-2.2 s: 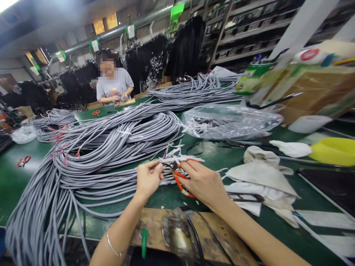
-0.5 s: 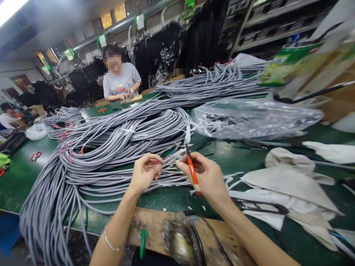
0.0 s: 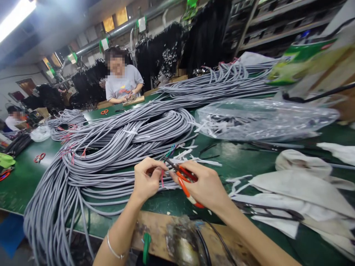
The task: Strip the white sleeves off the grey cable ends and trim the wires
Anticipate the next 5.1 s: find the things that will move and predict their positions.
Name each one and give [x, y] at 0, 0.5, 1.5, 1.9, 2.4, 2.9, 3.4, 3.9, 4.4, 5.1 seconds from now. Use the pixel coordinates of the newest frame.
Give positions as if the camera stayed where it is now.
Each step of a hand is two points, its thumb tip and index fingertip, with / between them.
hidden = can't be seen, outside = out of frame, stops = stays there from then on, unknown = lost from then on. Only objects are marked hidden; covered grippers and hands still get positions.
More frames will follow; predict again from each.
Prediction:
orange-handled scissors: [184, 180] [185, 183] [228, 166] stops
grey cable with exposed coloured wires: [161, 165] [161, 164] outside hidden hidden hidden hidden hidden hidden hidden
thin black pick tool: hidden hidden hidden hidden hidden [194, 172] [186, 181] [186, 183] [183, 187] [188, 182]
left hand: [160, 168]/[167, 171] [168, 164]/[159, 173] outside [158, 203]/[165, 202] [160, 174]/[163, 169] [168, 174]/[175, 175] [162, 168]/[166, 166] [166, 172]/[171, 171] [164, 171]/[167, 171] [161, 168]/[163, 164]
right hand: [172, 171]/[178, 177] [177, 173]/[185, 185] [190, 187]/[186, 190] [220, 181]/[210, 178] [180, 163]/[179, 166] [171, 164]/[176, 172] [172, 169]/[174, 182] [171, 171]/[176, 186] [168, 177]/[168, 186] [173, 169]/[177, 184]

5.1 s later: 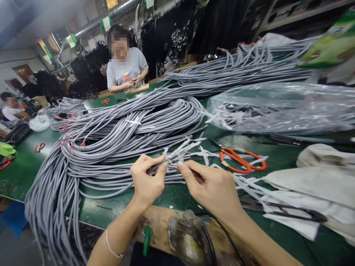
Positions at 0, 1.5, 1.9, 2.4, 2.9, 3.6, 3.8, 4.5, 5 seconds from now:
thin black pick tool: [197, 176] [196, 174] [197, 173] [191, 184] [193, 166] [194, 173] [195, 172] [195, 174] [194, 175]
left hand: [166, 160]/[168, 156] [160, 156]/[166, 156] [169, 164]/[169, 158] [160, 160]/[167, 164] [169, 160]/[170, 157] [172, 159]/[173, 164] [172, 158]/[173, 164] [164, 161]/[168, 160] [168, 157]/[171, 164]
right hand: [180, 162]/[183, 178] [184, 158]/[183, 165] [182, 159]/[180, 167] [172, 173]/[170, 182] [174, 160]/[171, 161] [179, 160]/[179, 175] [178, 162]/[182, 179] [169, 191]/[161, 196] [179, 162]/[178, 173]

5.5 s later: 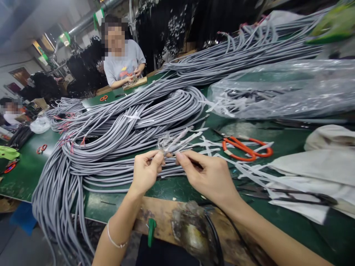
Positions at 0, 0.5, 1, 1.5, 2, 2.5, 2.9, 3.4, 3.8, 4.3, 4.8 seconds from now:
grey cable with white-wrapped end: [165, 154] [168, 155] [162, 151] [166, 153] [168, 153] [172, 155] [171, 158] [185, 155] [176, 172] [163, 158] [161, 153]
left hand: [169, 151]/[173, 159] [174, 153]/[166, 169] [165, 152]/[165, 152] [166, 155]/[169, 151] [166, 156]/[170, 150] [171, 158]/[174, 154] [171, 159]/[167, 149] [168, 165]/[186, 158] [168, 169]/[175, 181] [170, 156]/[156, 163] [163, 151]/[165, 148]
right hand: [176, 154]/[180, 169] [174, 155]/[182, 171] [168, 189]/[173, 202] [182, 152]/[180, 155] [182, 153]/[182, 157] [181, 153]/[181, 161] [181, 153]/[183, 158] [186, 148]/[191, 162] [273, 117]/[250, 136] [182, 148]/[182, 152] [186, 174]/[187, 184]

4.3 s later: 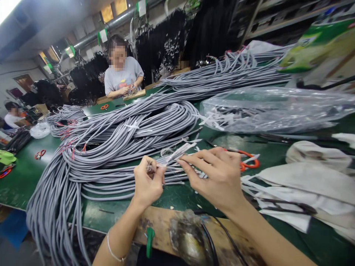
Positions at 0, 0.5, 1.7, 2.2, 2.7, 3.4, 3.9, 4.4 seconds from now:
thin black pick tool: hidden hidden [192, 168] [207, 171] [207, 173] [208, 176] [194, 169] [175, 172]
left hand: [168, 165]/[155, 171] [161, 160]/[164, 157] [171, 165]/[162, 161] [164, 157]/[162, 167] [164, 157]/[162, 168] [173, 165]/[157, 159] [169, 166]/[165, 166] [169, 166]/[157, 154]
right hand: [179, 158]/[179, 161] [183, 181]/[183, 191] [167, 165]/[168, 167] [172, 162]/[175, 164] unknown

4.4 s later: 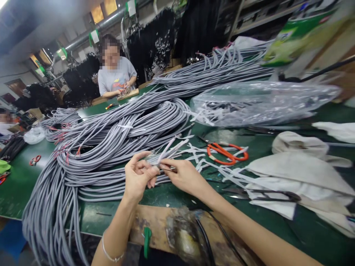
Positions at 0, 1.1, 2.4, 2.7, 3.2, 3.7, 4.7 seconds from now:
grey cable with white-wrapped end: [156, 167] [166, 165] [153, 163] [159, 163] [174, 163] [169, 169] [166, 172]
thin black pick tool: [169, 170] hidden [168, 202] [177, 193] [197, 173] [200, 172] [206, 171]
left hand: [160, 166]/[149, 154] [161, 169]/[173, 162] [157, 160]/[155, 159] [160, 164]/[159, 160] [129, 155]/[132, 158] [172, 174]/[176, 168] [165, 171]/[165, 176]
right hand: [164, 166]/[158, 171] [193, 146]/[192, 151] [157, 189]/[156, 199] [171, 163]/[173, 171] [174, 161]/[171, 164] [176, 158]/[177, 164] [177, 158]/[183, 171]

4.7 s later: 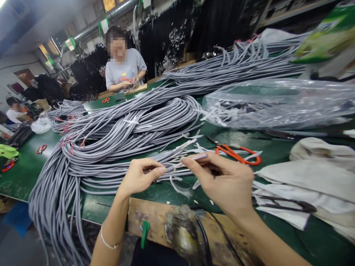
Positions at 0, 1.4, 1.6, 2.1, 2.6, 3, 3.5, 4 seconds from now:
grey cable with white-wrapped end: [170, 168] [167, 165] [168, 165] [158, 160] [154, 171] [148, 176] [149, 163] [154, 169]
thin black pick tool: [213, 171] hidden hidden hidden [173, 193] [169, 194] [190, 186] [176, 173]
left hand: [169, 167]/[168, 173] [168, 167]/[173, 161] [169, 167]/[173, 163] [161, 156]/[161, 159] [163, 151]/[160, 163] [143, 143]/[143, 156] [152, 154]/[143, 151] [153, 165]/[151, 154]
right hand: [183, 156]/[188, 169] [173, 162]/[174, 166] [173, 164]/[173, 169] [163, 188]/[178, 197] [160, 174]/[156, 179] [155, 181]/[152, 187] [164, 177]/[162, 182] [156, 170]/[154, 169]

